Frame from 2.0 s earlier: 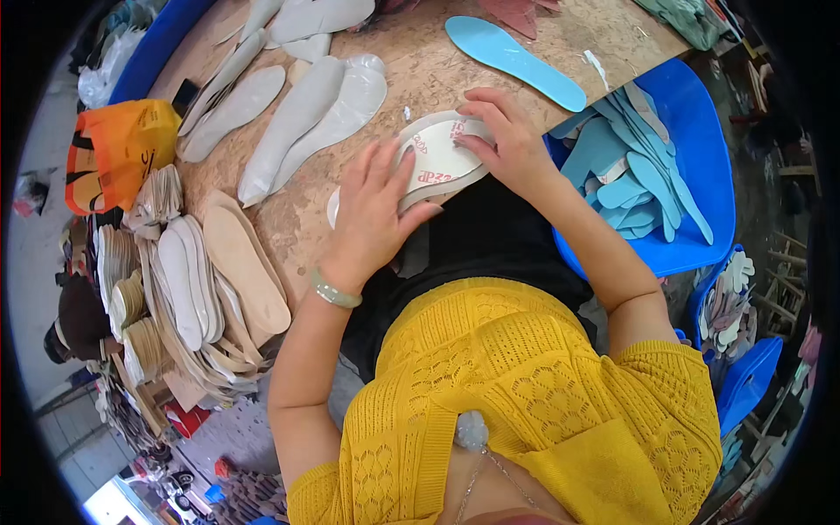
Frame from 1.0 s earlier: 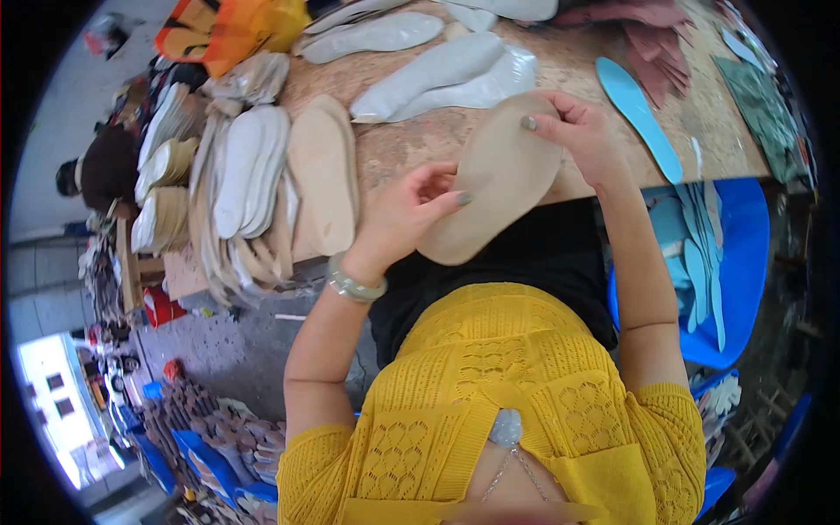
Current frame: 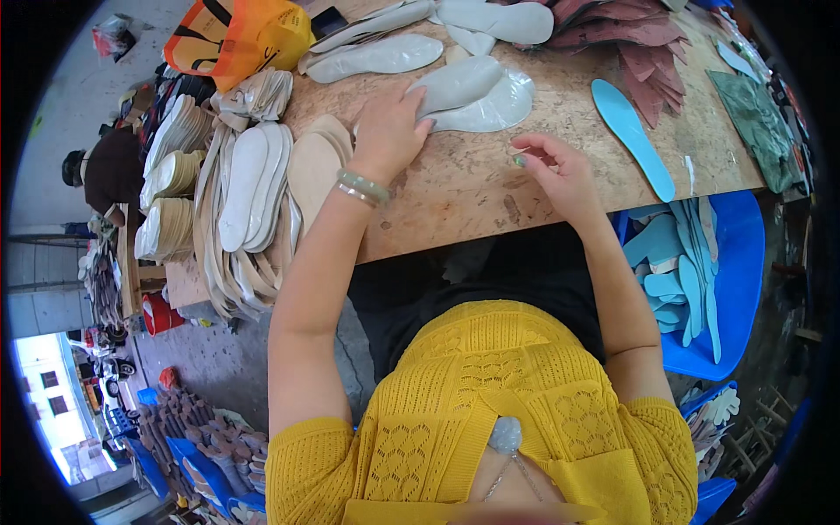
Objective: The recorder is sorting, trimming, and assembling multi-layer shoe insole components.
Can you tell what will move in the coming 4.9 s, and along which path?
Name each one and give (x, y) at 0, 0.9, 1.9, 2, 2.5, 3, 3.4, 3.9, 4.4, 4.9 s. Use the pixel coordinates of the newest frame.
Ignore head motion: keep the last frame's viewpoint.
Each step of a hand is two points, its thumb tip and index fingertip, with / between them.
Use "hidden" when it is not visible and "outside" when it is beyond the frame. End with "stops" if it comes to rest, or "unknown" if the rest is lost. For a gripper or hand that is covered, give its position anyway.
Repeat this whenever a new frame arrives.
grey and beige insole cover: (453, 84) (449, 89) (452, 122) (437, 155) (351, 107) (392, 165) (476, 168) (499, 210) (513, 197) (507, 202)
clear plastic film: hidden (388, 117) (580, 173) (488, 279) (447, 228) hidden hidden hidden hidden hidden
left hand: (424, 119)/(413, 87) (368, 145)/(366, 147) (377, 108)/(384, 97) (379, 101)/(385, 93) (272, 65)/(274, 61) (347, 89)/(345, 81) (454, 158)/(450, 139) (480, 153)/(485, 147) (492, 121)/(499, 128) (496, 142)/(494, 140)
right hand: (526, 159)/(518, 144) (391, 114)/(393, 114) (577, 167)/(566, 160) (489, 264)/(483, 256) (462, 298)/(462, 292) (453, 268)/(441, 256) (476, 176)/(467, 141) (498, 176)/(484, 164) (514, 164)/(500, 152) (505, 160)/(495, 155)

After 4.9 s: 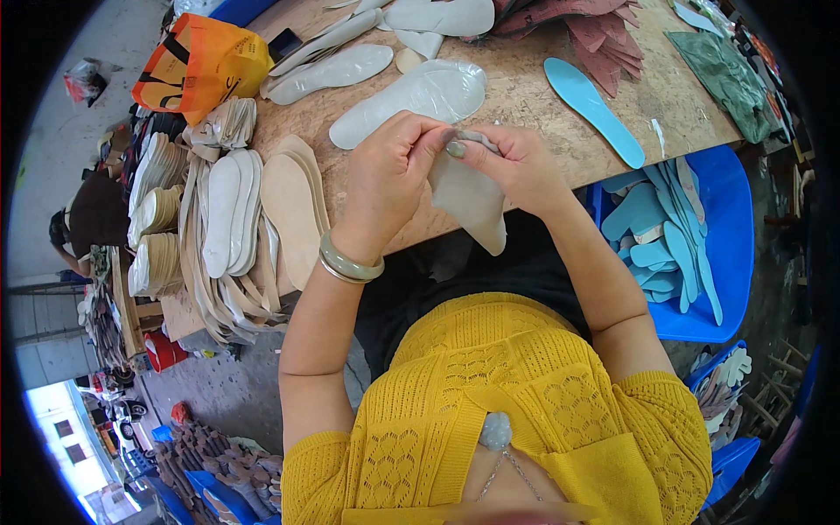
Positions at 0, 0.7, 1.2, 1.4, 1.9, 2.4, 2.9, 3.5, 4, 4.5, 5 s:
grey and beige insole cover: (469, 193) (476, 186) (449, 214) (458, 226) (453, 249) (476, 199) (502, 206) (483, 159) (502, 147) (521, 135) (521, 135)
left hand: (444, 134)/(443, 133) (448, 127)/(449, 142) (421, 166)/(421, 176) (400, 181)/(393, 188) (431, 201)/(427, 196) (383, 147)/(391, 154) (410, 160)/(411, 159) (406, 186)/(393, 176) (457, 203)/(456, 162) (510, 211)/(527, 159) (546, 163)/(577, 123)
right hand: (456, 150)/(448, 148) (477, 133)/(465, 134) (476, 199)/(464, 181) (485, 212)/(478, 205) (476, 233)/(467, 230) (493, 216)/(469, 204) (512, 213)/(496, 196) (510, 122)/(516, 114) (521, 172)/(521, 145) (672, 207)/(675, 197) (703, 132)/(701, 126)

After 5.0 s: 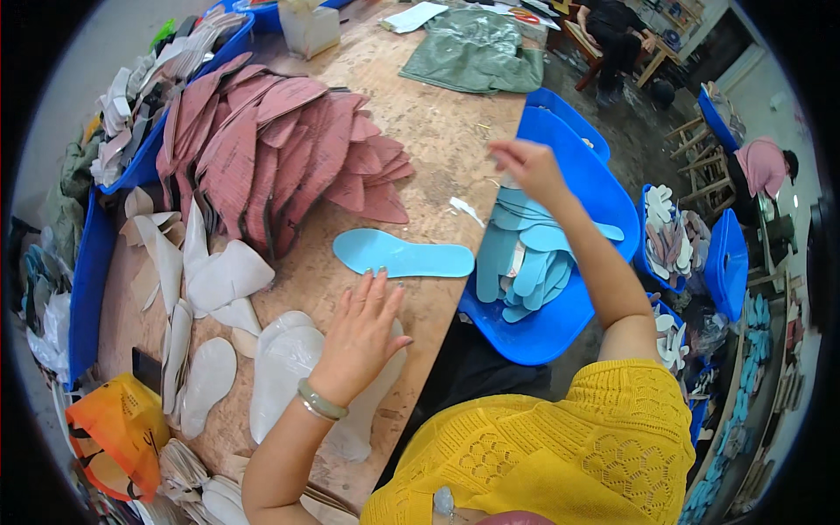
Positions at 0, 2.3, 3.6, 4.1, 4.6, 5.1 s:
grey and beige insole cover: (367, 400) (367, 400) (367, 400) (367, 400) (367, 400) (356, 382)
orange and yellow scissors: (528, 16) (556, 9) (464, 172) (412, 400) (436, 430) (324, 288)
left hand: (406, 339)/(399, 288) (472, 303)/(469, 269) (437, 258)/(435, 231) (415, 413)/(419, 405) (421, 446)/(421, 441) (332, 436)/(324, 432)
right hand: (497, 156)/(491, 149) (541, 19)/(547, 17) (472, 246)/(455, 218) (467, 408)/(455, 406) (451, 408)/(423, 419) (344, 295)/(330, 277)

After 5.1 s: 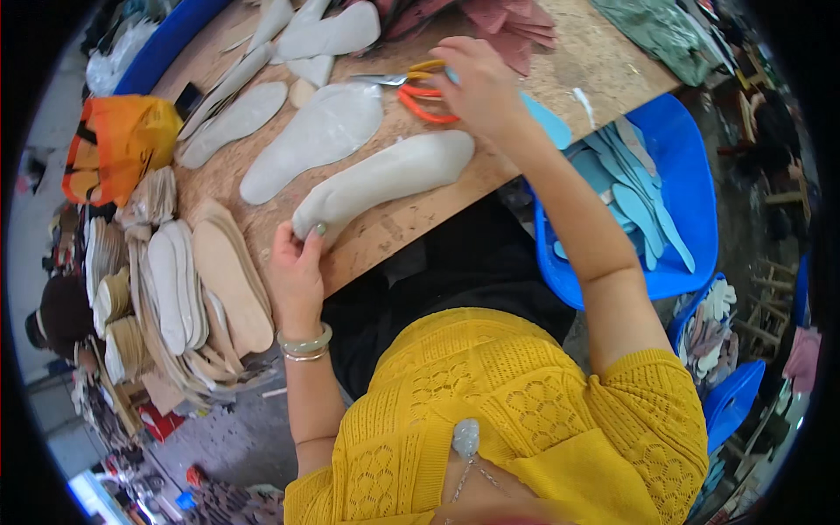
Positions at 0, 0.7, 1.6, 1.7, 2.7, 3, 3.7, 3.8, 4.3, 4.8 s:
grey and beige insole cover: (383, 177) (373, 220) (388, 201) stops
orange and yellow scissors: (413, 85) (431, 87) stops
light blue foam insole: (545, 121) (545, 121) (543, 65) (554, 69) (575, 81) (584, 101) stops
light blue foam insole: (669, 230) (669, 230) (669, 230) (669, 230) (669, 230) (669, 230) (650, 226) (660, 223) (519, 144) (529, 202)
left hand: (317, 228)/(311, 222) (320, 265)/(316, 246) (332, 272)/(329, 260) (331, 272)/(327, 261) (435, 253)/(427, 204) (430, 246)/(424, 199) (434, 247)/(427, 200) (433, 247)/(428, 198) (479, 161)/(511, 143) (505, 183)/(497, 148)
right hand: (432, 90)/(430, 67) (426, 247)/(406, 203) (597, 81)/(587, 63) (610, 76)/(602, 60) (574, 130)/(584, 108) (633, 155)/(644, 134) (663, 221)/(657, 208) (680, 224)/(676, 209) (521, 210)/(515, 190) (536, 188)/(546, 145)

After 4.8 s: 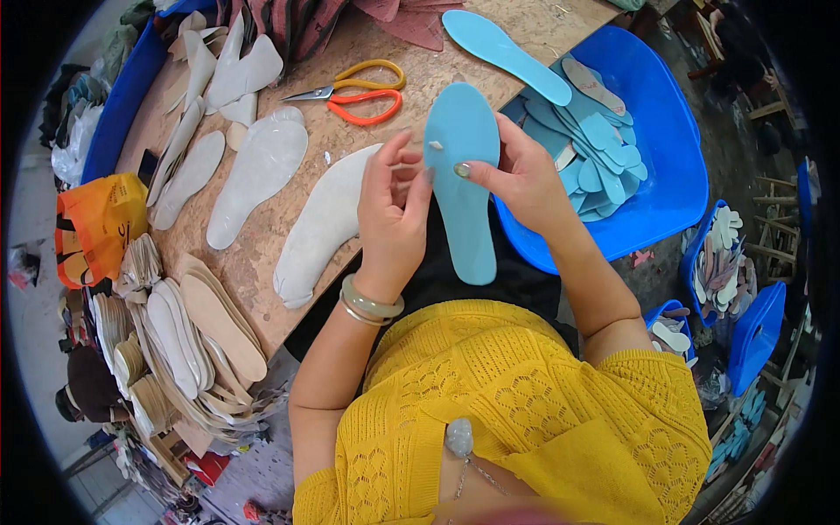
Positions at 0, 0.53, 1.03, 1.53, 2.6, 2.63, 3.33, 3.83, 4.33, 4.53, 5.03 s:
light blue foam insole: (465, 181) (462, 169) (510, 70) (510, 70) (510, 70) (510, 70) (510, 70) hidden hidden hidden hidden
light blue foam insole: hidden hidden hidden hidden hidden hidden (612, 84) (514, 88) stops
blue insole with red-printed white backing: (593, 84) (593, 84) (593, 84) (593, 84) (593, 84) (593, 84) (593, 84) (593, 84) (585, 86) (585, 93) (650, 99)
left hand: (429, 170)/(412, 137) (388, 219)/(382, 214) (351, 306)/(356, 298) (410, 411)/(527, 374) outside/(420, 509) outside/(417, 510) unknown
right hand: (463, 165)/(467, 116) (458, 153)/(452, 93) (593, 58)/(600, 50) (576, 121)/(591, 109) (591, 110)/(593, 108) (591, 111)/(593, 109) (615, 111)/(615, 96) (579, 88)/(583, 67) (605, 102)/(605, 89) (606, 104)/(610, 96) (644, 101)/(645, 83)

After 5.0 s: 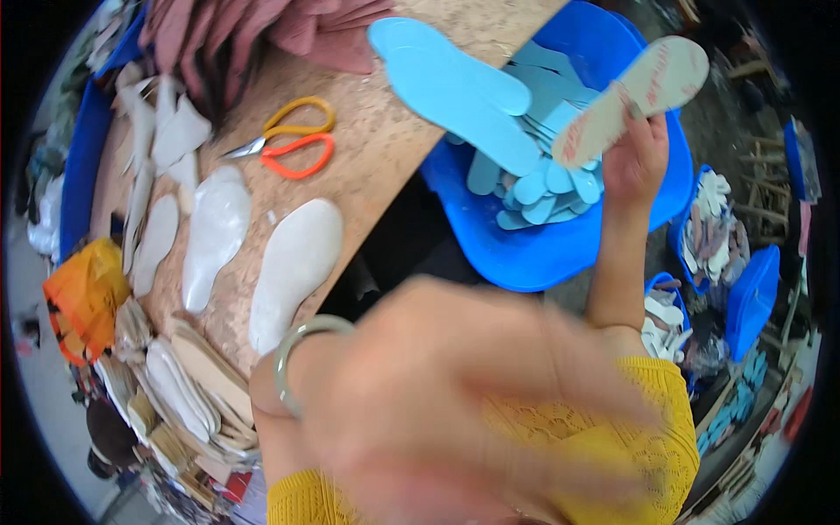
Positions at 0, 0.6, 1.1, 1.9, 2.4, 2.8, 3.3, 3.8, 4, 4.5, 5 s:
grey and beige insole cover: (291, 269) (291, 269) (291, 269) (291, 269) (291, 269) (291, 269) (291, 269) (282, 282) (273, 296) (296, 313) (296, 316)
orange and yellow scissors: (282, 140) (282, 140) (282, 140) (282, 140) (282, 140) (282, 140) (282, 140) (282, 140) (282, 140) (282, 140) (295, 116)
blue insole with red-printed white backing: (630, 101) (316, 309) (293, 261) (287, 266) (288, 257) (296, 256) (291, 267) hidden hidden hidden hidden
left hand: (517, 361)/(577, 257) (314, 364)/(327, 347) (295, 351)/(281, 343) (308, 302)/(270, 281) (305, 296)/(271, 271) (309, 297)/(288, 271) (322, 304)/(304, 284) (227, 308)/(218, 286) (216, 297)/(214, 275) (222, 285)/(243, 268) (222, 293)/(239, 275)
right hand: (624, 105)/(625, 81) (359, 211)/(341, 172) (329, 199)/(321, 172) (324, 213)/(318, 190) (332, 218)/(319, 175) (336, 225)/(315, 190) (366, 251)/(324, 242) (352, 295)/(341, 289) (304, 288)/(293, 266) (245, 215)/(247, 218) (336, 121)/(296, 98)

